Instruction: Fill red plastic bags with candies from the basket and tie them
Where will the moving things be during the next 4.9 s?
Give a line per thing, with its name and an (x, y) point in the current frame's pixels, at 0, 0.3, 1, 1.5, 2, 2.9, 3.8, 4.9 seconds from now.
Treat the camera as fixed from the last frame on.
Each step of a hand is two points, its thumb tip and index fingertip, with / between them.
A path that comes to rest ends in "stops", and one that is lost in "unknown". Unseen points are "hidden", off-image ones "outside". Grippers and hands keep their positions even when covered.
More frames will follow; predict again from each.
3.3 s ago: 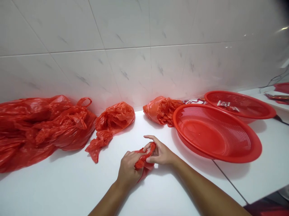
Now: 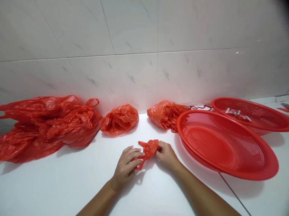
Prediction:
small red plastic bag: (148, 150) (147, 144) (147, 153) (145, 157) (142, 149) (144, 158) (143, 157) (143, 160)
left hand: (137, 162)/(144, 165) (122, 153)/(126, 150) (135, 166)/(139, 169) (131, 153)/(135, 157) (128, 155)/(135, 145) (136, 160)/(135, 155) (138, 166)/(139, 149) (133, 177)/(141, 152)
right hand: (154, 151)/(151, 151) (162, 139)/(160, 134) (153, 154)/(146, 149) (154, 156)/(156, 164) (148, 157)/(150, 168) (149, 176)/(147, 149) (150, 159)/(154, 159) (155, 174)/(152, 148)

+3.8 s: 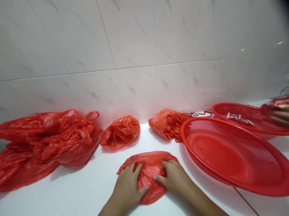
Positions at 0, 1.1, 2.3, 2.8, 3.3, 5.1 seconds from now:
small red plastic bag: (149, 175) (150, 178) (154, 171) stops
handful of wrapped candies: hidden (229, 159) (229, 159) (227, 157) (225, 156) (223, 162)
left hand: (144, 185)/(143, 164) (139, 200)/(146, 167) (149, 180)/(149, 160) (149, 178)/(149, 160) stops
right hand: (158, 176)/(161, 176) (164, 195)/(158, 162) (219, 155)/(204, 135) unknown

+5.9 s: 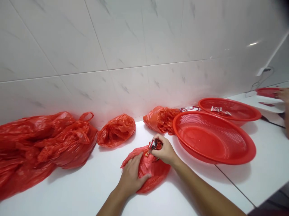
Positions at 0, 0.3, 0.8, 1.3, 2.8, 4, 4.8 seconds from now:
small red plastic bag: (150, 170) (149, 169) (149, 168) (148, 162) (148, 166) stops
handful of wrapped candies: (154, 147) (157, 149) (148, 154) (146, 152) (153, 155) (154, 159) (149, 166)
left hand: (149, 174)/(144, 153) (147, 171)/(143, 151) (145, 167)/(144, 155) (144, 166)/(142, 157) (145, 168)/(150, 161) (136, 163)/(139, 163) (135, 161)/(137, 159)
right hand: (152, 151)/(154, 145) (153, 154)/(156, 149) (150, 160)/(148, 154) (147, 157)/(145, 149) (155, 146)/(153, 148) (158, 145)/(159, 146) (157, 154)/(153, 146)

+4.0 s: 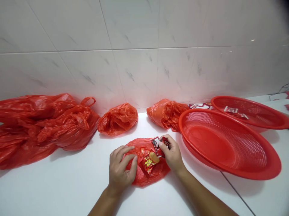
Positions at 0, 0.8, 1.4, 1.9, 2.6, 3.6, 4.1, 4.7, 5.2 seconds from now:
small red plastic bag: (145, 162) (144, 163) (144, 163) (138, 157) (137, 153) (140, 156) (141, 159) (136, 156) (138, 156)
handful of wrapped candies: (154, 156) (147, 161) (145, 162) (143, 155) (138, 155) (137, 157) (137, 160) (137, 159) (138, 157)
left hand: (134, 157)/(136, 158) (133, 155)/(135, 153) (130, 149)/(123, 140) (110, 149)/(116, 144) (127, 152)/(125, 146) (122, 154)/(125, 148) (121, 155)/(113, 146) (118, 152)/(97, 145) (104, 148)/(108, 147)
right hand: (159, 142)/(160, 143) (156, 150)/(153, 142) (158, 147)/(156, 137) (173, 143)/(166, 131) (161, 145)/(158, 145) (165, 136)/(165, 146) (166, 141)/(172, 149) (163, 140)/(167, 141) (168, 141)/(167, 147)

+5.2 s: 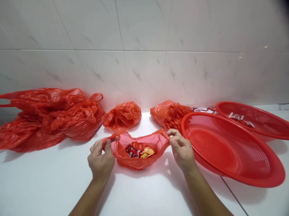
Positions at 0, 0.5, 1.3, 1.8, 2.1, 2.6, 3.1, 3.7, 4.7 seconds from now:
small red plastic bag: (139, 151) (144, 160) (146, 165) (147, 178) (150, 182) (145, 178) (153, 178) (145, 179) (139, 149)
handful of wrapped candies: (140, 151) (142, 157) hidden hidden hidden hidden hidden hidden hidden
left hand: (108, 140)/(112, 139) (96, 156)/(97, 127) (129, 150)/(137, 153) (146, 156)/(143, 162) (148, 165)/(146, 169) (134, 147)/(143, 146) (148, 170)/(149, 155) (142, 155)/(147, 146) (115, 137)/(111, 143)

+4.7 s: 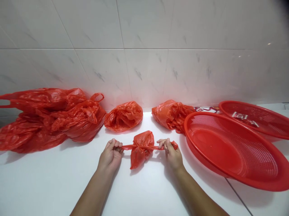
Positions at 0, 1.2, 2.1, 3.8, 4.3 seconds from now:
small red plastic bag: (142, 149) (145, 155) (144, 162) (148, 168) (148, 167)
left hand: (117, 137)/(113, 144) (150, 169)/(141, 138) (150, 164)/(149, 155) (152, 164)/(152, 161) (152, 164)/(154, 159)
right hand: (167, 138)/(165, 153) (150, 159)/(149, 144) (149, 162)/(150, 158) (155, 162)/(157, 162) (154, 161)/(157, 162)

